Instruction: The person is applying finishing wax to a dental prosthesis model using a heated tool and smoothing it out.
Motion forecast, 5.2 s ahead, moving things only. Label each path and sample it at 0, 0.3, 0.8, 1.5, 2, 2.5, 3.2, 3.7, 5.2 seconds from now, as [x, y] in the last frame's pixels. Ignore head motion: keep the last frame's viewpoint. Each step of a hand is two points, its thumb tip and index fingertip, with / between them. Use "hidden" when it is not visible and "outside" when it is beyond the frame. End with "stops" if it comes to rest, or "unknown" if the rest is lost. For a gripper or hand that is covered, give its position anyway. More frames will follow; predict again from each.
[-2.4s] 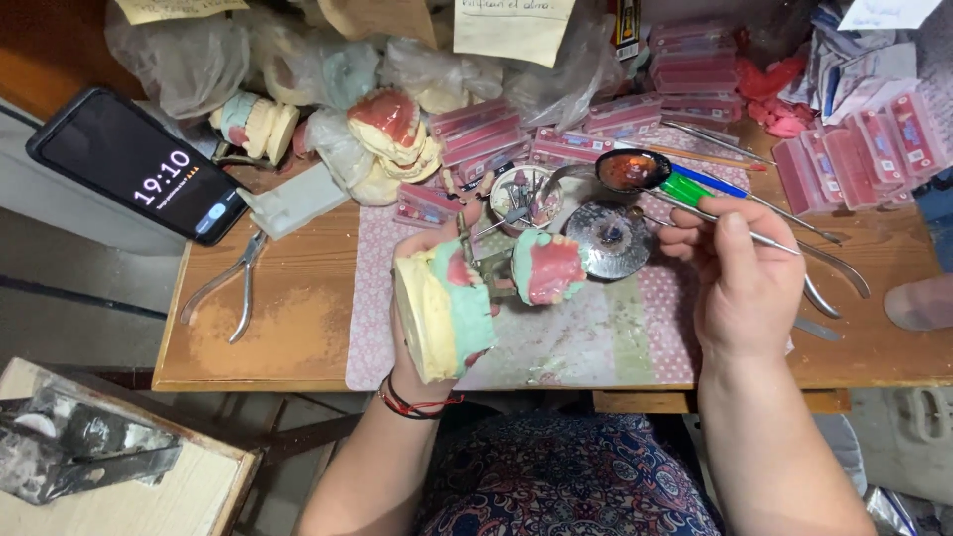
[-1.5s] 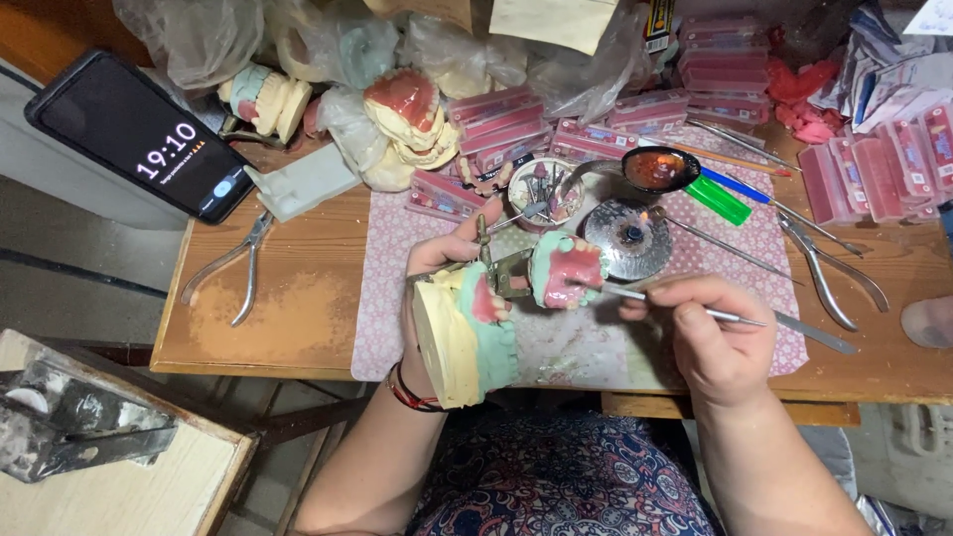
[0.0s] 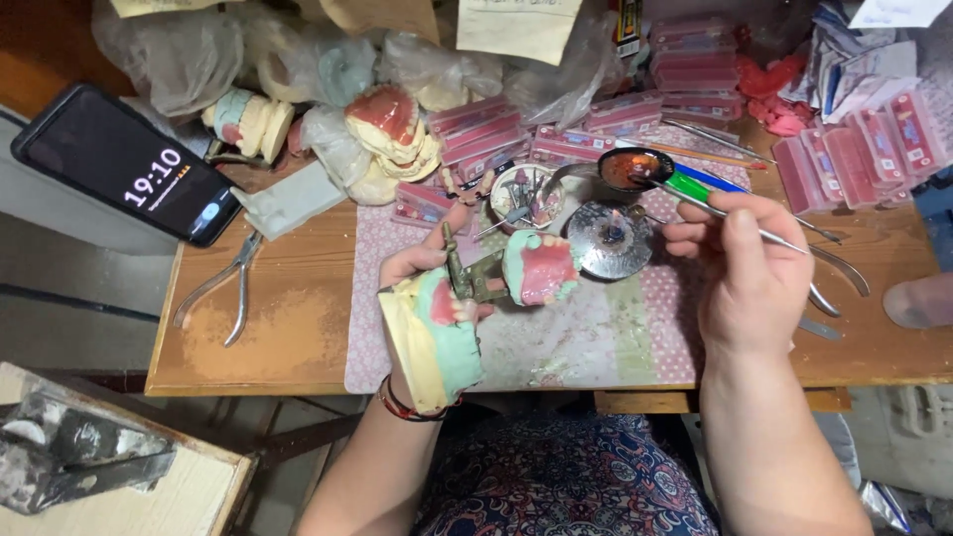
dental articulator with plaster and wax models: [469, 298] [471, 300] [470, 301] [467, 303] [467, 296] [461, 289] [451, 280] [447, 277] [441, 318]
metal wax spatula: [725, 216] [730, 222] [661, 298] [635, 316] [634, 322] [611, 335] [613, 325] [736, 236] [685, 258]
left hand: [466, 290]/[439, 261] [443, 268]/[464, 217] [440, 266]/[462, 214] [453, 279]/[434, 262] [487, 300]/[447, 260] [467, 291]/[432, 245] [452, 279]/[428, 228] [448, 277]/[426, 221] [443, 328]/[414, 290]
right hand: [738, 205]/[714, 204] [741, 212]/[719, 207] [669, 307]/[649, 291] [647, 328]/[624, 312] [639, 338]/[618, 317] [616, 349]/[594, 331] [615, 341]/[598, 325] [735, 230]/[727, 223] [687, 275]/[692, 247]

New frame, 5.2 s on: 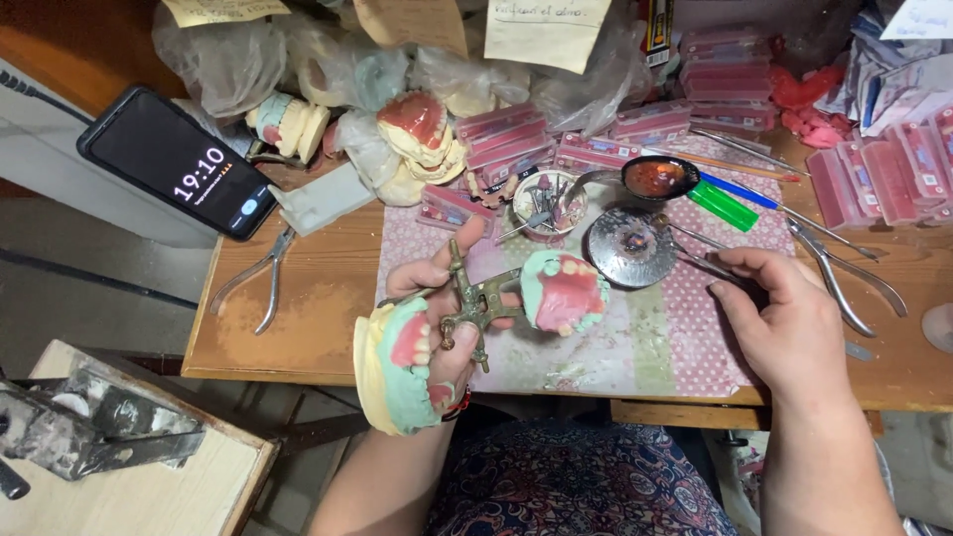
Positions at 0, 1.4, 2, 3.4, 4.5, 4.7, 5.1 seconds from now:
dental articulator with plaster and wax models: [468, 316] [510, 345] [511, 349] [511, 344] [518, 346] stops
metal wax spatula: [718, 270] [739, 277] stops
thin metal wax carver: [703, 238] [703, 238] [841, 356] [707, 358] stops
left hand: [470, 325]/[443, 287] [501, 356]/[486, 311] [520, 367]/[498, 323] [519, 358]/[483, 312] [540, 365]/[495, 314] stops
right hand: [719, 286]/[726, 258] [796, 265]/[783, 263] [816, 431]/[788, 352] [619, 336]/[637, 337] stops

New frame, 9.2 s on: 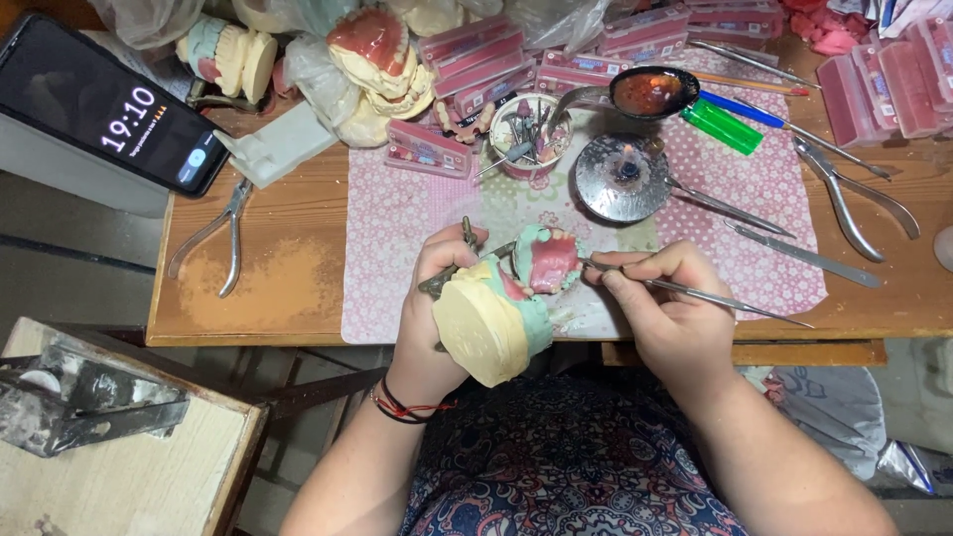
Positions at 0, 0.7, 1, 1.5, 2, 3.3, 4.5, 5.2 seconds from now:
dental articulator with plaster and wax models: [499, 293] [499, 294] [499, 294] [499, 294] [498, 294] [450, 267] [437, 278] [439, 299]
thin metal wax carver: [695, 293] [699, 291] [697, 291] [699, 287] [698, 290] [699, 271] [773, 28] [789, 191]
left hand: [519, 309]/[469, 268] [520, 311]/[469, 270] [519, 312]/[469, 268] [519, 311]/[469, 268] [518, 311]/[470, 268] [472, 288]/[430, 238] [396, 271]/[413, 236] [461, 321]/[410, 268]
right hand: [604, 273]/[624, 277] [596, 281]/[620, 283] [597, 282]/[617, 284] [601, 279]/[622, 281] [604, 276]/[625, 280] [614, 276]/[636, 271] [707, 75]/[717, 69] [797, 206]/[809, 193]

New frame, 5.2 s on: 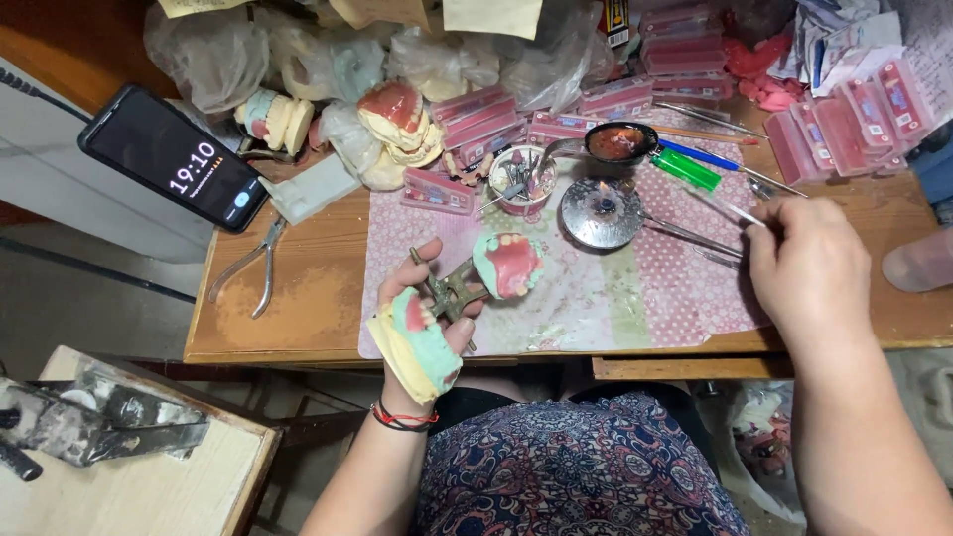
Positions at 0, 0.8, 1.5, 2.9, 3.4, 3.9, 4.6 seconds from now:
dental articulator with plaster and wax models: [450, 304] [513, 314] [509, 330] [509, 317] [513, 317] [513, 317] [503, 310]
thin metal wax carver: [749, 217] [728, 225] stops
plastic alcohol torch bottle: [919, 264] outside [643, 314] [628, 293] [612, 301] [615, 298] [613, 306]
left hand: [468, 323]/[425, 277] [544, 348]/[486, 286] [543, 340]/[476, 302] [521, 330]/[473, 284] stops
right hand: [758, 231]/[767, 219] [914, 267]/outside [618, 346]/[672, 288] [612, 320]/[659, 266] [599, 327]/[638, 278] [599, 332]/[635, 284] [602, 344]/[630, 287]

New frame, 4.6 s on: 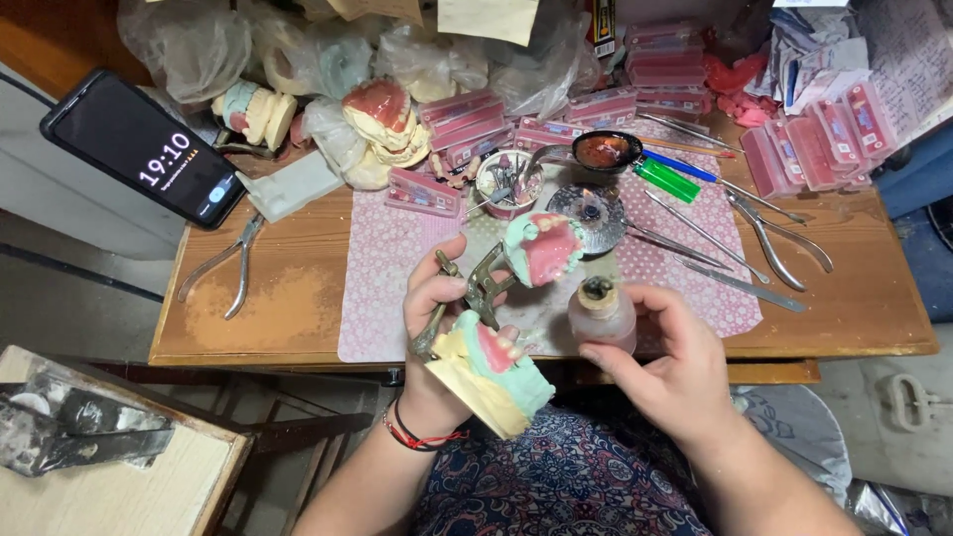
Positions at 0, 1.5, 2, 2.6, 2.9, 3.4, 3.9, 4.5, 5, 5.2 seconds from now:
dental articulator with plaster and wax models: [491, 317] [475, 294] [477, 296] [466, 288] [459, 280] [449, 283] [435, 275] [433, 274] [444, 280] [455, 284]
plastic alcohol torch bottle: [602, 314] [582, 310] [599, 286] [579, 316] [589, 313] [617, 287] [591, 304] [605, 300] [612, 315] [627, 311]
left hand: [512, 339]/[462, 295] [446, 265]/[439, 252] [441, 271]/[441, 258] [421, 263]/[439, 243] [467, 293]/[436, 248] [481, 319]/[415, 249] [441, 302]/[420, 239] [435, 298]/[434, 232] [442, 302]/[447, 226] [448, 302]/[463, 228]
right hand: [588, 352]/[616, 296] [566, 341]/[608, 287] [578, 317]/[625, 265] [568, 343]/[601, 294] [574, 339]/[611, 291] [596, 320]/[642, 264] [570, 341]/[602, 280] [589, 341]/[612, 271] [604, 364]/[617, 289] [625, 357]/[645, 285]

